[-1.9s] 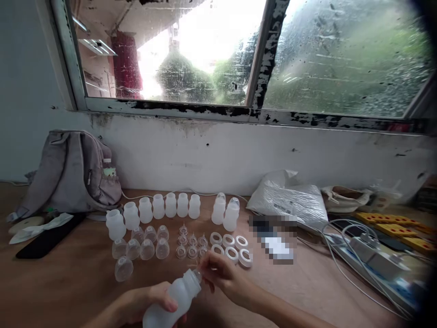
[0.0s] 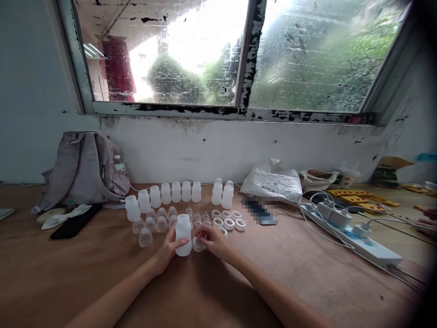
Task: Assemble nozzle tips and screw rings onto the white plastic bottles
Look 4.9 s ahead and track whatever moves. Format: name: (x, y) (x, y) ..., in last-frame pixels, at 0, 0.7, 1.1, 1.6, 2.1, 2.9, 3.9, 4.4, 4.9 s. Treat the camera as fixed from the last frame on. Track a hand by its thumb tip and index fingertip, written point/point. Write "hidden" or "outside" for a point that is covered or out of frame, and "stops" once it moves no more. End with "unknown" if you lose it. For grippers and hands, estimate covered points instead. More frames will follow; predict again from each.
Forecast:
white plastic bottle: (183, 235) (201, 194) (206, 194) stops
white screw ring: (198, 244) (196, 244) (196, 244) (196, 245) (196, 245) (192, 249) stops
clear nozzle tip: (198, 239) (196, 239) (196, 239) (196, 239) (196, 242) (194, 246) (196, 247) (209, 200) (199, 205)
left hand: (189, 237)/(190, 229) (186, 236)/(179, 218) (189, 243)/(191, 232) (192, 250)/(195, 241) (194, 256)/(197, 241) (196, 256)/(198, 241) (195, 255)/(192, 246) (195, 261)/(197, 239) (192, 260)/(197, 242)
right hand: (200, 237)/(197, 236) (208, 198)/(209, 197) (208, 189)/(209, 188) (207, 189)/(209, 187) (196, 239)/(198, 233) (196, 250)/(197, 246) (192, 252)/(197, 246) (207, 205)/(208, 202) (203, 210)/(198, 208)

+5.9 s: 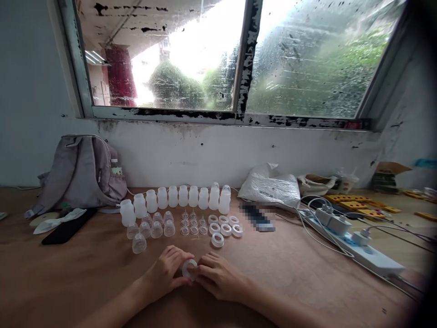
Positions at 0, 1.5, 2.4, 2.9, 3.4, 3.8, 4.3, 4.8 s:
white screw ring: (190, 269) (229, 241) stops
clear nozzle tip: (203, 231) (203, 231) (187, 241) (177, 248) (178, 256) (175, 253) (186, 263) (209, 224)
white plastic bottle: (214, 199) (214, 199) (194, 258) (189, 261) (181, 276) (185, 260) stops
clear dome cap: (215, 186) (215, 186) (217, 242) (214, 256) (211, 270) (209, 259) (208, 257) (207, 255)
white screw ring: (215, 190) (215, 190) (209, 246) (205, 257) (202, 271) (202, 259) stops
left hand: (192, 283)/(195, 260) (187, 273)/(193, 267) (189, 277)/(190, 243) (178, 255)/(184, 239) (176, 254)/(179, 254) (174, 252)/(173, 254) (183, 258)/(182, 260) (185, 264)/(187, 250)
right hand: (201, 279)/(193, 274) (227, 201)/(224, 198) (217, 241)/(216, 233) (210, 262)/(206, 249) (206, 284)/(197, 261) (203, 269)/(197, 248) (200, 266)/(194, 256) (212, 226)/(210, 227)

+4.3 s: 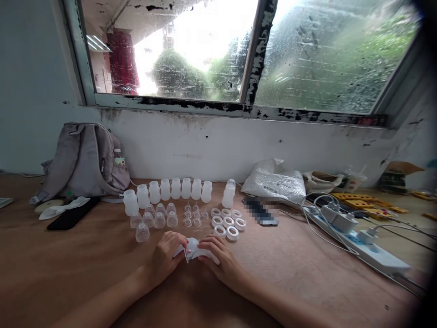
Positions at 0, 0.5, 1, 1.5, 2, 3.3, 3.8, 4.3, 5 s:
clear nozzle tip: (189, 252) (212, 216) (206, 206) stops
white plastic bottle: (192, 248) (188, 248) (186, 249) (187, 249) (187, 248) (194, 265) (194, 264) (192, 264) (218, 257)
clear dome cap: (211, 248) (210, 246) (209, 246) (210, 246) (210, 246) (221, 260) (223, 259) (222, 259) hidden
white screw ring: (204, 248) (203, 246) (202, 247) (202, 246) (202, 246) (212, 261) (212, 260) (211, 260) (200, 245)
clear nozzle tip: hidden hidden (208, 246) (209, 246) (209, 246) (219, 261) (220, 259) (220, 259) hidden
left hand: (187, 248)/(186, 250) (189, 254)/(191, 241) (188, 255)/(192, 243) (189, 255)/(193, 243) (188, 255)/(193, 243) (196, 277)/(200, 250) (195, 277)/(200, 249) (195, 276)/(200, 248) (194, 243)/(204, 233)
right hand: (204, 256)/(198, 247) (216, 218)/(215, 219) (209, 202)/(208, 203) (208, 203)/(207, 204) (209, 203)/(207, 204) (212, 266)/(207, 254) (215, 266)/(207, 257) (214, 263)/(209, 258) (213, 262)/(206, 245)

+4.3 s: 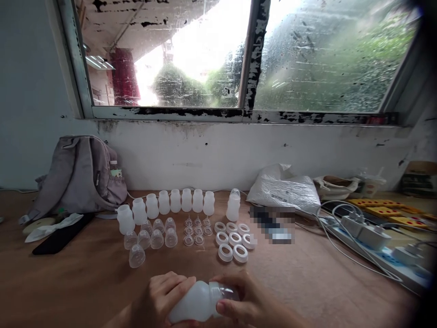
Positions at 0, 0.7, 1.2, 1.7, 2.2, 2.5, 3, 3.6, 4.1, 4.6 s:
white plastic bottle: (192, 302) (223, 292) (227, 324) (251, 265) (244, 270) (242, 270) (235, 284) (223, 302) (211, 265) (214, 268)
clear dome cap: (229, 297) hidden hidden (153, 265) (145, 240) (115, 251) (117, 255) (120, 260) stops
white screw ring: (215, 297) (201, 276) (204, 324) (233, 242) (226, 247) (225, 246) (215, 257) (203, 288) (189, 270) (190, 274)
clear nozzle tip: (226, 296) hidden hidden (227, 236) (222, 240) (220, 239) (209, 249) hidden hidden hidden
left hand: (195, 321)/(200, 280) (193, 273)/(205, 259) (187, 312)/(186, 319) (153, 268)/(152, 259) (151, 243)/(150, 233) (120, 253)/(117, 245) (136, 256)/(140, 233) (197, 290)/(197, 282) (190, 276)/(190, 262) (194, 281)/(192, 262)
right hand: (218, 302)/(212, 293) (217, 303)/(208, 275) outside/(221, 324) (240, 251)/(234, 245) (233, 262)/(228, 249) (231, 262)/(227, 250) (224, 277)/(220, 263) (217, 320)/(208, 291) (225, 249)/(215, 259) (224, 256)/(216, 255)

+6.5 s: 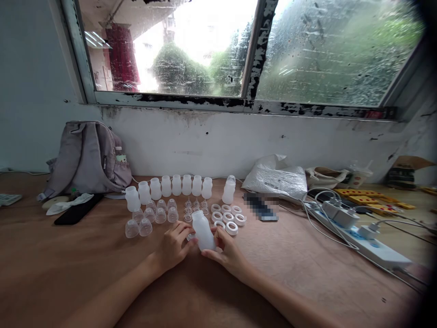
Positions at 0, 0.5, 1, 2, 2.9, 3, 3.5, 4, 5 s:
white plastic bottle: (203, 232) (204, 233) (205, 221) (217, 190) stops
white screw ring: (191, 237) (193, 236) (192, 233) (190, 233) (199, 249) (199, 250) (202, 249) (199, 243) (197, 241)
clear nozzle tip: hidden hidden hidden (190, 230) (204, 248) (205, 248) (207, 249) (239, 222) (206, 217)
left hand: (195, 238)/(197, 234) (197, 243)/(199, 233) (194, 239)/(198, 230) (192, 238)/(191, 227) (202, 255)/(205, 240) (203, 256)/(205, 240) (206, 258)/(207, 241) (200, 251)/(204, 235) (199, 249)/(202, 234)
right hand: (205, 251)/(216, 246) (208, 246)/(214, 248) (209, 212)/(209, 212) (222, 184)/(220, 184) (209, 251)/(207, 248) (210, 252)/(207, 250) (213, 252)/(208, 248) (241, 227)/(235, 220) (207, 218)/(209, 215)

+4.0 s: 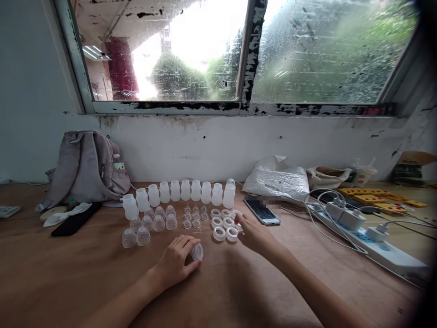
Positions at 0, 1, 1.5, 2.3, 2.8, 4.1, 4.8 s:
white screw ring: (197, 252) (194, 251) (194, 251) (244, 244) (244, 236) (244, 236) hidden
clear nozzle tip: (238, 228) (204, 224) stops
white plastic bottle: (229, 197) (229, 197) (229, 197) (229, 197) (229, 197) (210, 255) (228, 233)
clear dome cap: (231, 182) (231, 182) (231, 182) (231, 182) (231, 182) (185, 250) (181, 237)
white screw ring with nozzle tip: (230, 187) (230, 187) (230, 187) (230, 187) (230, 187) (193, 252) (210, 227)
left hand: (198, 261)/(202, 243) (197, 258)/(200, 242) (198, 262)/(199, 238) (195, 252)/(197, 245) (194, 252)/(197, 247) (193, 255)/(190, 246) (187, 242)/(183, 233)
right hand: (241, 233)/(234, 226) (206, 224)/(208, 222) (205, 226)/(205, 223) (250, 252)/(247, 249) (239, 222)/(240, 220) (209, 269)/(206, 250) (223, 243)/(222, 226)

